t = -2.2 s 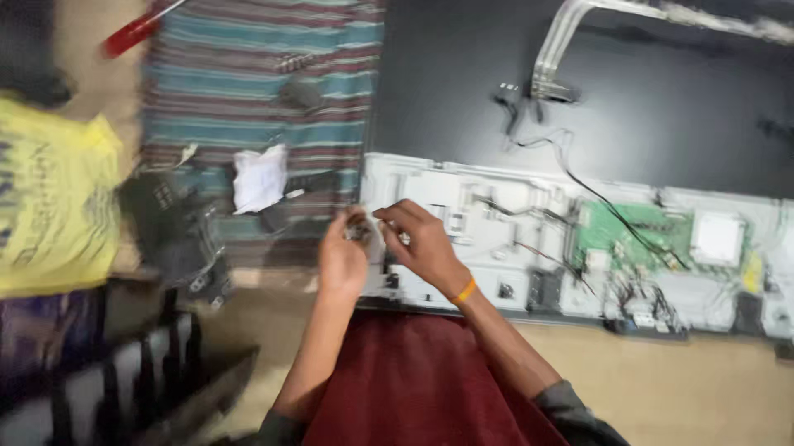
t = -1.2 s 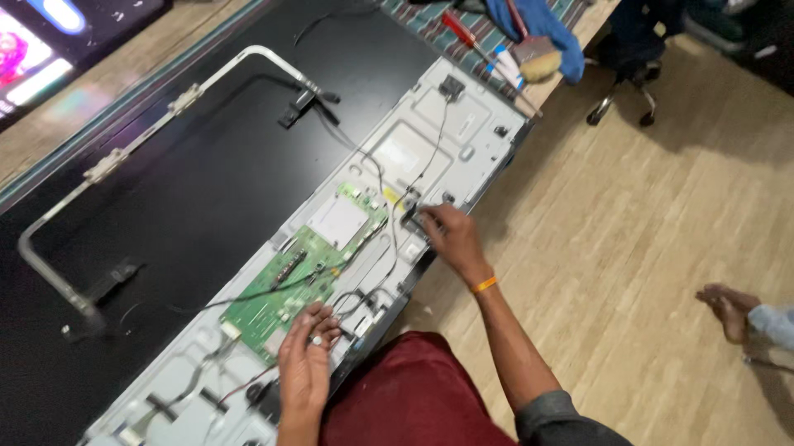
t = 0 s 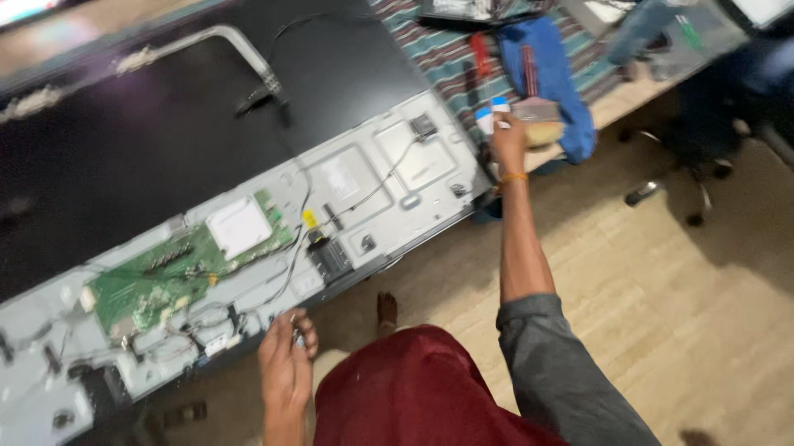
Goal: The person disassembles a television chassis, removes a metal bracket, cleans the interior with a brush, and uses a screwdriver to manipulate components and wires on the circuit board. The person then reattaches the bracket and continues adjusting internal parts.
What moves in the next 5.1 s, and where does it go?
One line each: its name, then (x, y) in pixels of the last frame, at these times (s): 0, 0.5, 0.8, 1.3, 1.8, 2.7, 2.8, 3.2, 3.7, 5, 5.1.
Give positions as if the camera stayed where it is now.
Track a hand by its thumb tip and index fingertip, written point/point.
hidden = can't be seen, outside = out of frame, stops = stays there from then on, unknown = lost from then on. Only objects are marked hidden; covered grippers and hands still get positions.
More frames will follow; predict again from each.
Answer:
long red-handled screwdriver: (485, 77) (432, 213) (388, 255) (381, 307) (324, 253) (252, 195) (275, 192) (325, 197) (324, 209) (232, 206) (210, 202)
handful of small metal screws: (298, 337) (302, 323) (308, 328) (301, 325) (295, 307) (274, 297) (273, 292) (277, 294) (274, 294) (301, 317) (298, 320)
left hand: (283, 316)/(301, 311) (284, 306)/(299, 301) (284, 308)/(304, 301) (276, 305)/(299, 296) (278, 295)/(292, 280) (252, 283)/(266, 270) (250, 280)/(266, 266) (261, 276)/(268, 266) (249, 278)/(272, 271) (284, 301)/(293, 291) (282, 304)/(292, 297)
right hand: (494, 110)/(493, 110) (395, 217)/(409, 209) (368, 257)/(379, 250) (353, 294)/(359, 284) (293, 263)/(297, 253) (244, 233)/(246, 224) (262, 228)/(268, 218) (301, 223)/(311, 215) (300, 232)/(312, 224) (237, 239)/(236, 230) (226, 241)/(225, 231)

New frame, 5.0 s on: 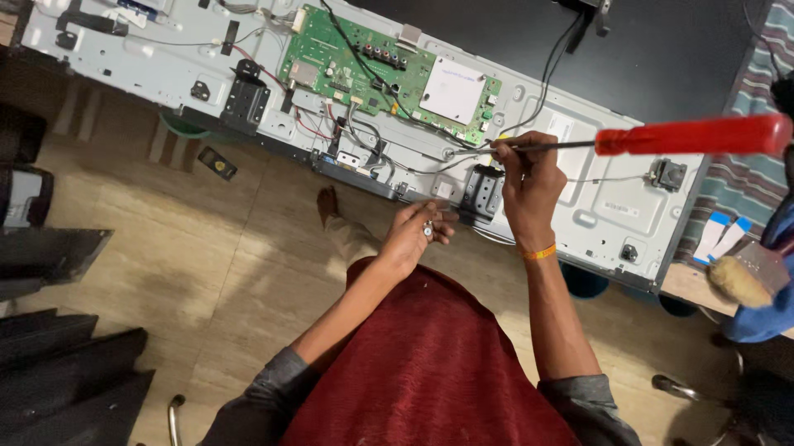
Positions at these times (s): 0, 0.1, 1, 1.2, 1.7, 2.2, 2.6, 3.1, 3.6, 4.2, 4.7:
long red-handled screwdriver: (603, 142) (593, 118) (592, 95) (649, 129) (693, 195) (691, 231) (678, 243) (659, 234) (653, 236) (602, 106) (556, 48)
handful of small metal screws: (428, 229) (425, 229) (407, 204) (424, 200) (438, 203) (428, 203) (425, 207) (424, 204) (424, 198) (416, 209) (413, 203)
left hand: (431, 205)/(443, 205) (429, 206)/(439, 209) (407, 181)/(424, 185) (421, 172)/(438, 175) (440, 178)/(454, 177) (434, 181)/(439, 176) (434, 183)/(443, 178) (428, 173)/(442, 174) (427, 169)/(444, 171) (419, 193)/(429, 185) (416, 187)/(427, 181)
right hand: (505, 143)/(518, 138) (496, 135)/(509, 129) (508, 119)/(511, 118) (540, 135)/(540, 138) (597, 176)/(591, 176) (593, 200)/(607, 197) (587, 210)/(598, 206) (562, 203)/(569, 204) (540, 204)/(557, 202) (500, 119)/(515, 113) (477, 94)/(482, 84)

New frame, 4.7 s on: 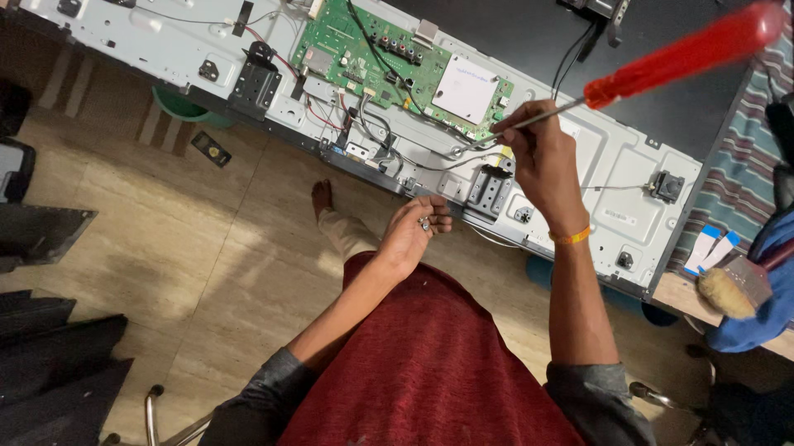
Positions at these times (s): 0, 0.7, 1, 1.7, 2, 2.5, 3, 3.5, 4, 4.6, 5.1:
long red-handled screwdriver: (594, 95) (558, 91) (548, 89) (547, 99) (565, 105) (669, 240) (645, 275) (626, 303) (698, 230) (672, 93) (662, 83)
handful of small metal screws: (424, 224) (415, 214) (413, 215) (410, 215) (410, 205) (411, 205) (428, 209) (430, 210) (433, 225) (438, 234) (437, 237)
left hand: (429, 208)/(440, 203) (419, 194)/(434, 192) (419, 198)/(432, 190) (419, 187)/(430, 188) (410, 184)/(424, 177) (414, 176)/(424, 181) (430, 174)/(442, 178) (429, 176)/(440, 182) (444, 206)/(454, 199) (451, 209)/(463, 210) (450, 210)/(462, 212)
right hand: (509, 128)/(516, 119) (479, 113)/(482, 109) (480, 120)/(498, 118) (493, 130)/(502, 118) (502, 129)/(511, 131) (581, 209)/(587, 213) (571, 234)/(573, 238) (540, 249)/(550, 252) (613, 185)/(621, 191) (586, 107)/(597, 109) (588, 97)/(603, 96)

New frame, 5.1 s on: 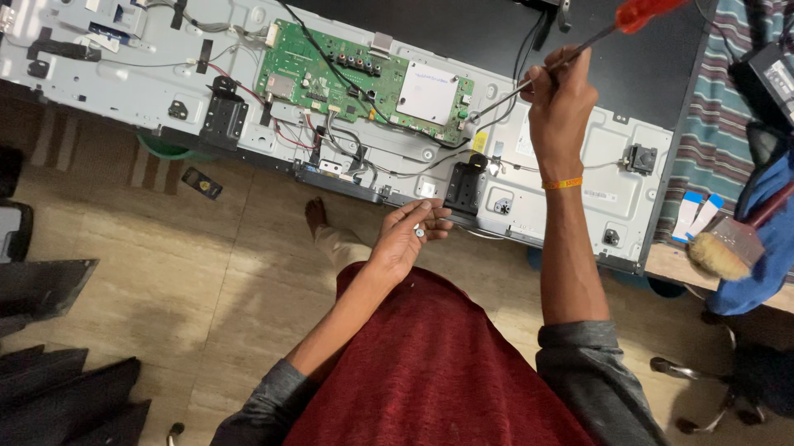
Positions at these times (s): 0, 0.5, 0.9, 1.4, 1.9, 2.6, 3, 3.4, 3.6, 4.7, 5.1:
long red-handled screwdriver: (608, 31) (572, 32) (567, 29) (568, 34) (563, 21) (616, 41) (627, 142) (566, 132) (559, 139) (575, 61) (534, 27)
handful of small metal screws: (419, 230) (420, 234) (419, 234) (417, 233) (407, 227) (404, 205) (380, 161) (350, 135) (347, 130) (350, 141) (347, 136)
left hand: (426, 202)/(440, 201) (427, 206)/(441, 205) (425, 208)/(439, 206) (423, 207)/(436, 204) (414, 198)/(422, 197) (409, 180)/(416, 172) (373, 135)/(391, 134) (350, 102)/(370, 102) (350, 98)/(370, 100) (355, 112)/(370, 118) (351, 105)/(367, 115)
right hand: (538, 61)/(552, 57) (519, 60)/(545, 56) (509, 61)/(531, 64) (510, 71)/(521, 66) (513, 63)/(522, 61) (549, 67)/(559, 76) (548, 129)/(562, 130) (493, 110)/(509, 117) (483, 117)/(500, 124) (502, 51)/(518, 49) (470, 35)/(484, 34)

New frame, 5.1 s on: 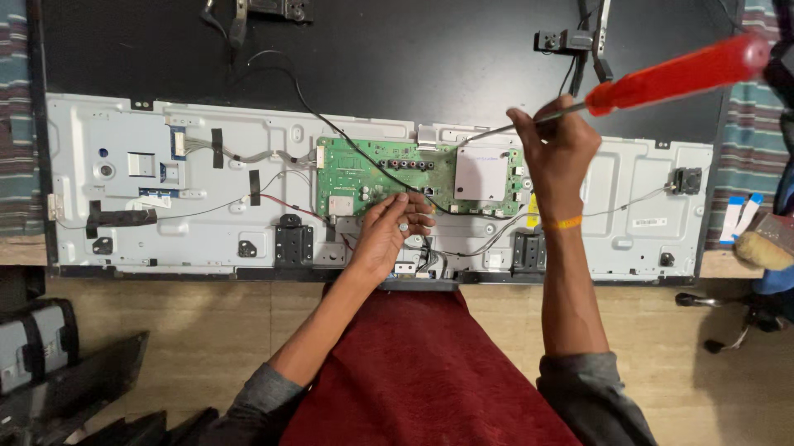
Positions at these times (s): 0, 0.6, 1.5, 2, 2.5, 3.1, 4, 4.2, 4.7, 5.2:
long red-handled screwdriver: (595, 102) (592, 92) (591, 89) (580, 87) (584, 93) (582, 90) (697, 258) (699, 242) (681, 199) (665, 178)
handful of small metal screws: (403, 227) (398, 220) (395, 224) (335, 200) hidden hidden hidden hidden hidden hidden
left hand: (402, 196)/(419, 201) (395, 196)/(413, 193) (391, 198)/(410, 191) (328, 169)/(350, 184) (338, 170)/(311, 172) (334, 171)/(312, 181) (376, 210)/(366, 227) (396, 221)/(382, 236) (404, 226)/(389, 239) (570, 186)/(571, 183)
right hand: (520, 113)/(537, 111) (518, 105)/(531, 97) (530, 106)/(541, 94) (537, 95)/(536, 99) (544, 93)/(545, 96) (539, 95)/(541, 95) (627, 233)/(641, 238) (643, 209)/(651, 216) (608, 179)/(617, 182) (596, 175)/(607, 171)

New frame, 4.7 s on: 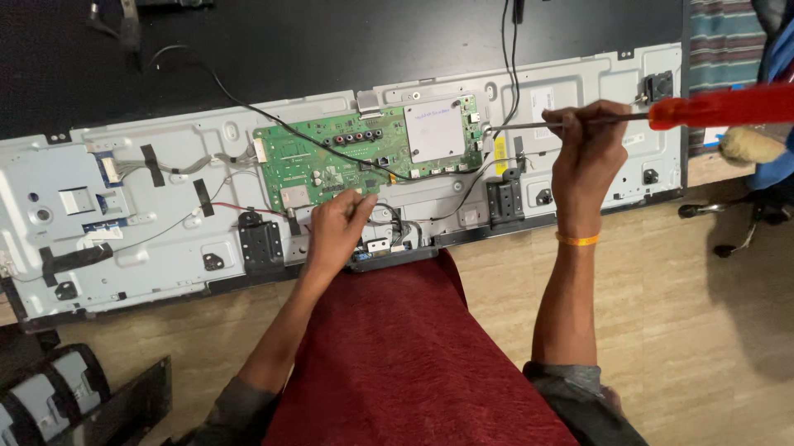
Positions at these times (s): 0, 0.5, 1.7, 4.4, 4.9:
long red-handled screwdriver: (650, 115) (636, 98) (636, 92) (483, 28) (485, 33)
left hand: (373, 197)/(362, 214) (541, 127)/(543, 124) (536, 126)/(536, 127) (450, 86)/(447, 76) (476, 73)/(452, 76)
right hand: (572, 108)/(582, 110) (560, 107)/(570, 100) (708, 91)/(681, 72) unknown

